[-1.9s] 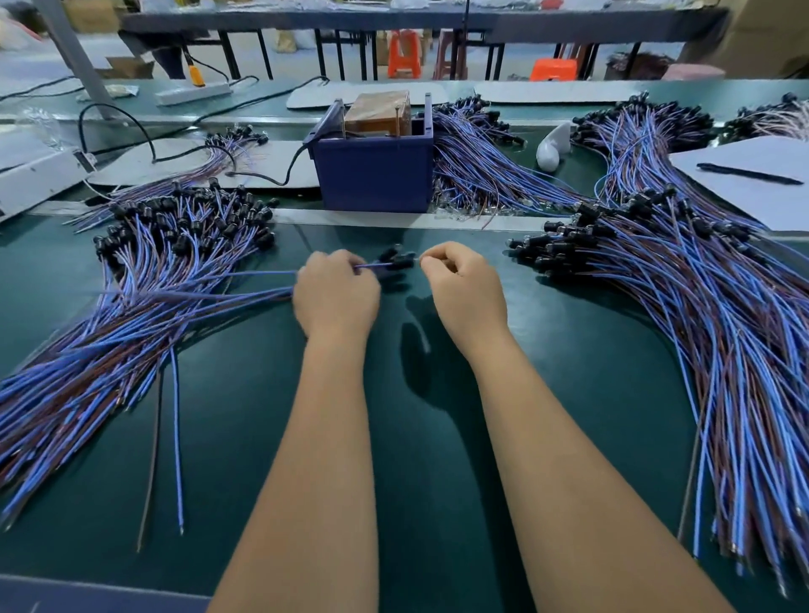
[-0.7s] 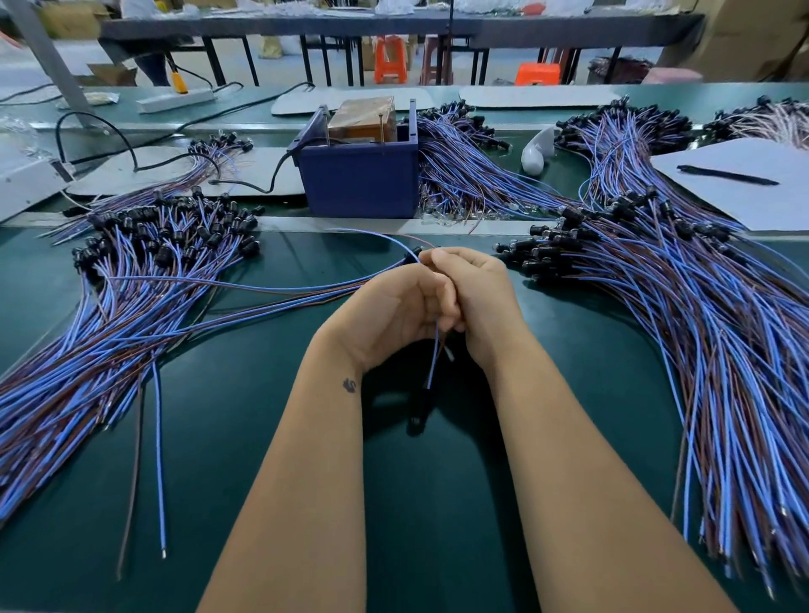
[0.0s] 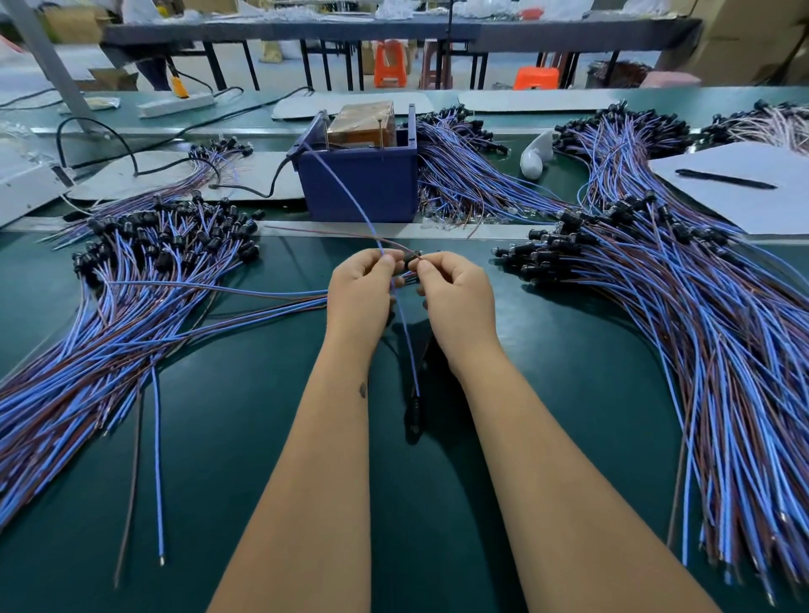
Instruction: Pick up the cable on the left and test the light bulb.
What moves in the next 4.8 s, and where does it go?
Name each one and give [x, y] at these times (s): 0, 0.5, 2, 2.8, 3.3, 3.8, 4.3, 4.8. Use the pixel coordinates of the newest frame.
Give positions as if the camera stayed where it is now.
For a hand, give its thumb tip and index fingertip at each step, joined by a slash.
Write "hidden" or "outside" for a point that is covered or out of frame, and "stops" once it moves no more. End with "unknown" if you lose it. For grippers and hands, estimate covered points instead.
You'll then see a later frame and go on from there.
blue and brown cable with bulb: [393, 284] [362, 264] [326, 254] [372, 264] [424, 270] [573, 321] hidden hidden
left hand: [385, 257]/[407, 258] [351, 261]/[371, 251] [326, 268]/[345, 250] [358, 248]/[364, 262] [429, 272]/[422, 275] [587, 326]/[600, 321] [557, 312]/[575, 297] [380, 278]/[387, 273]
right hand: [423, 265]/[407, 270] [445, 257]/[431, 251] [440, 257]/[426, 253] [407, 276]/[386, 251] [489, 238]/[466, 255] [588, 222]/[572, 244] [583, 241]/[598, 192] [419, 287]/[414, 261]

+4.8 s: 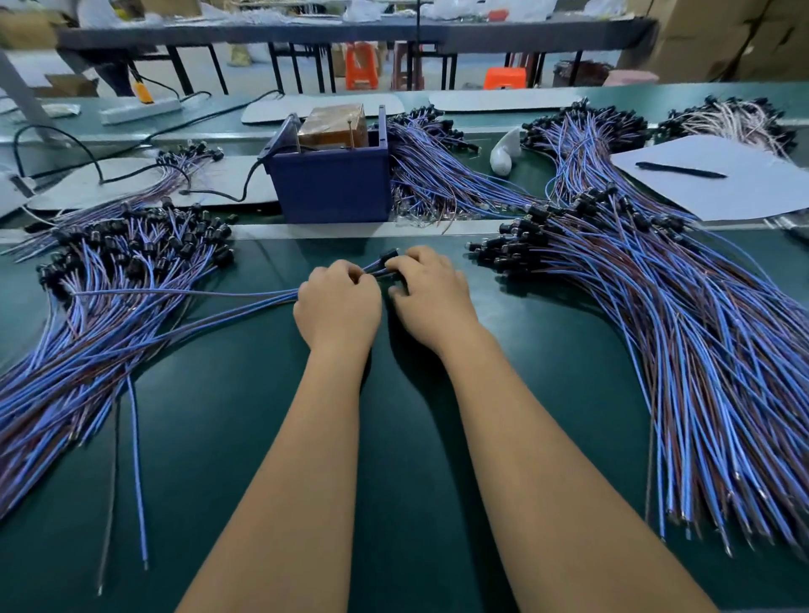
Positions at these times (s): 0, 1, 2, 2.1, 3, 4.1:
blue and brown cable with bulb: [259, 306] [308, 236] [397, 277] [374, 276] [318, 258] [302, 256]
left hand: [356, 276]/[362, 271] [318, 246]/[332, 250] [407, 264]/[415, 282] [382, 259]/[400, 274] [317, 267]/[337, 253] [305, 269]/[324, 252]
right hand: [395, 284]/[389, 259] [400, 263]/[388, 260] [426, 244]/[412, 254] [439, 237]/[423, 244] [421, 244]/[403, 229] [416, 236]/[401, 221]

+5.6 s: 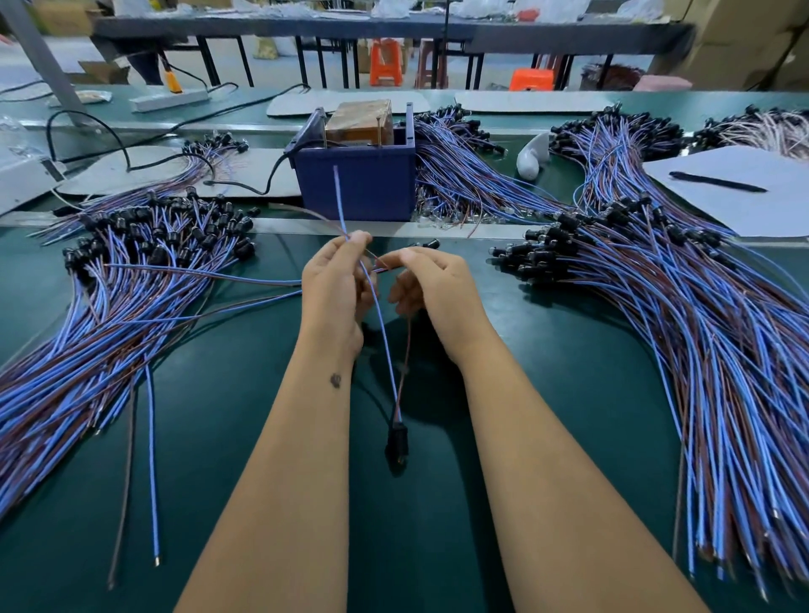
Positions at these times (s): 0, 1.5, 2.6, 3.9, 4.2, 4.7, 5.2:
blue and brown cable with bulb: [373, 288] [680, 351] hidden hidden hidden hidden hidden
blue and brown cable with bulb: [265, 301] [265, 301] [292, 277] [451, 273] [421, 284] [449, 271] [451, 258]
left hand: [361, 237]/[368, 248] [570, 358]/[604, 323] [342, 282]/[348, 280] [400, 258]/[422, 264] [399, 261]/[419, 266] [355, 259]/[382, 254] [339, 262]/[365, 253]
right hand: [399, 257]/[379, 263] [653, 254]/[657, 219] [414, 268]/[421, 265] [443, 249]/[432, 254] [411, 275]/[408, 284] [440, 253]/[434, 260] [443, 248]/[437, 255]

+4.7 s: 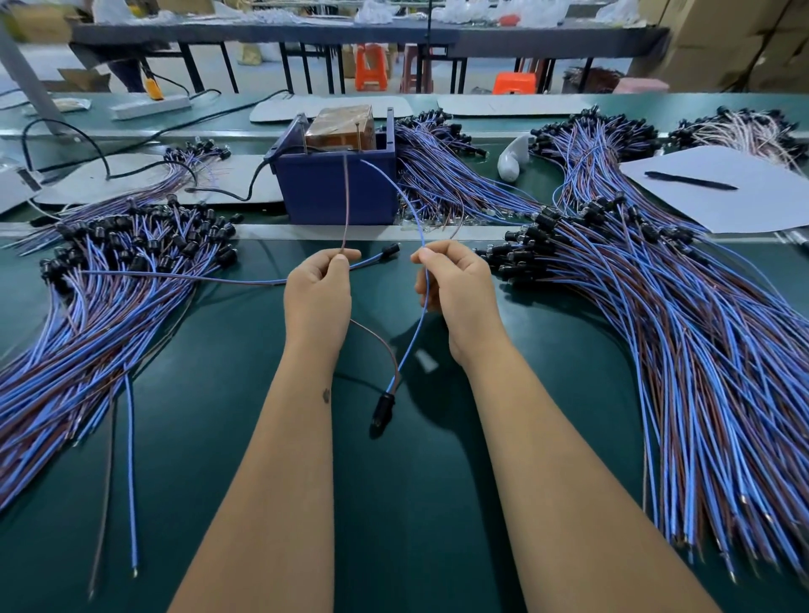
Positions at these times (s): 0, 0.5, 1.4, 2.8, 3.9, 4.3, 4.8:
blue and brown cable with bulb: [426, 272] [427, 259] [418, 261] [412, 260] [356, 252] [495, 302] [676, 357]
left hand: [336, 263]/[363, 257] [320, 266]/[346, 257] [301, 268]/[324, 253] [296, 266]/[319, 250] [359, 249]/[363, 250] [494, 316]/[501, 317] [609, 371]/[637, 359]
right hand: [420, 255]/[413, 262] [423, 250]/[417, 257] [414, 252]/[407, 260] [411, 255]/[401, 262] [418, 236]/[401, 232] [504, 235]/[482, 251] [628, 235]/[628, 219]

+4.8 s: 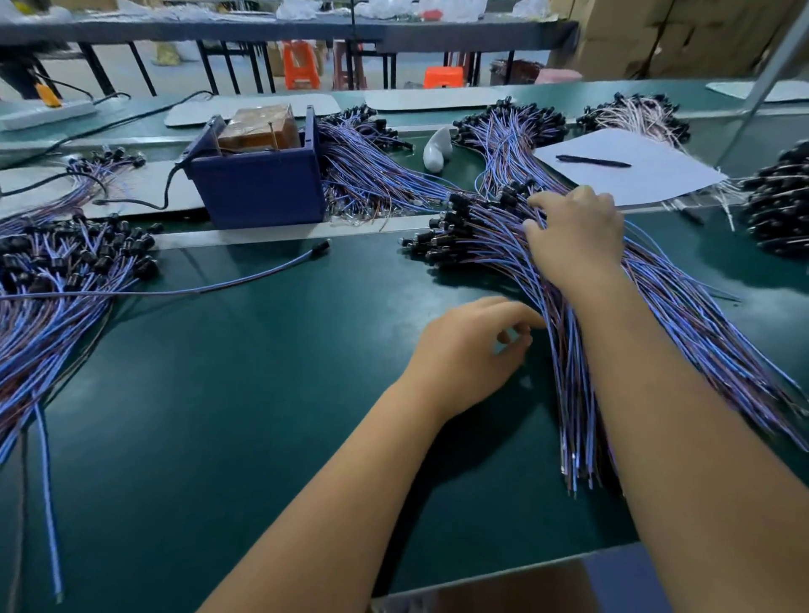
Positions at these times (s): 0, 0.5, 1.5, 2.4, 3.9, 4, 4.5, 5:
blue and brown cable with bulb: [158, 293] [158, 293] [261, 264] [331, 253] [316, 255] [315, 254] [314, 255] [285, 266]
left hand: [519, 336]/[541, 322] [269, 276]/[279, 258] [260, 268]/[265, 265] [303, 262]/[324, 264] [226, 260]/[246, 253] [226, 260]/[246, 252] [224, 259]/[244, 253] [280, 251]/[295, 250]
right hand: [531, 214]/[531, 199] [343, 262]/[328, 237] [299, 298]/[304, 304] [334, 259]/[321, 256] [325, 261]/[311, 264] [324, 262]/[311, 264] [322, 262]/[309, 266] [295, 271]/[285, 272]

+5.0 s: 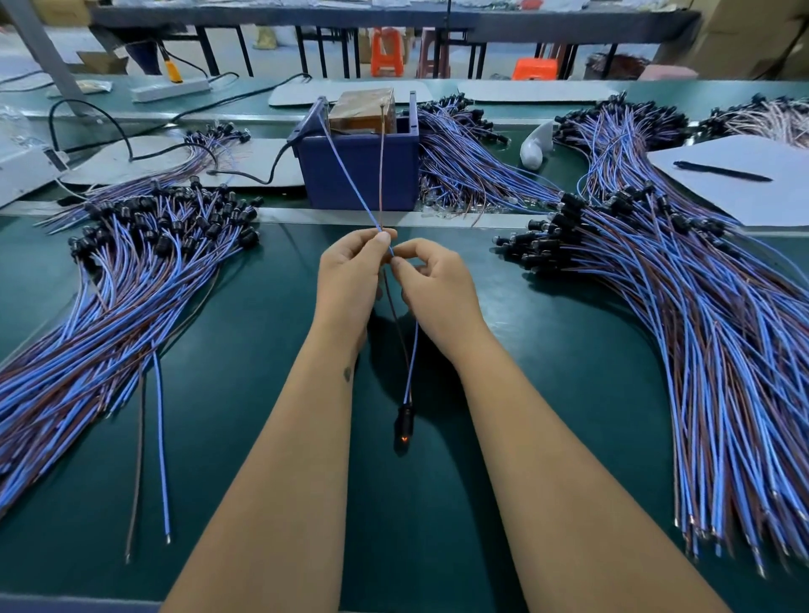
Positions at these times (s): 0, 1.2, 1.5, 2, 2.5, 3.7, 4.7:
blue and brown cable with bulb: [388, 253] [655, 269] hidden hidden hidden hidden hidden
bunch of blue and brown cables: hidden [162, 294] [162, 294] [162, 294] [169, 298] [191, 288] [191, 288]
blue and brown cable with bulb: hidden hidden hidden hidden hidden [431, 275] [418, 263]
left hand: [382, 237]/[397, 237] [559, 333]/[587, 293] [544, 313]/[568, 298] [308, 255]/[311, 233] [264, 270]/[271, 234] [413, 276]/[424, 289] [413, 242]/[430, 242]
right hand: [395, 259]/[384, 259] [629, 210]/[620, 233] [609, 220]/[638, 194] [399, 272]/[386, 269] [396, 269]/[381, 275] [427, 238]/[410, 241] [416, 256]/[407, 256]

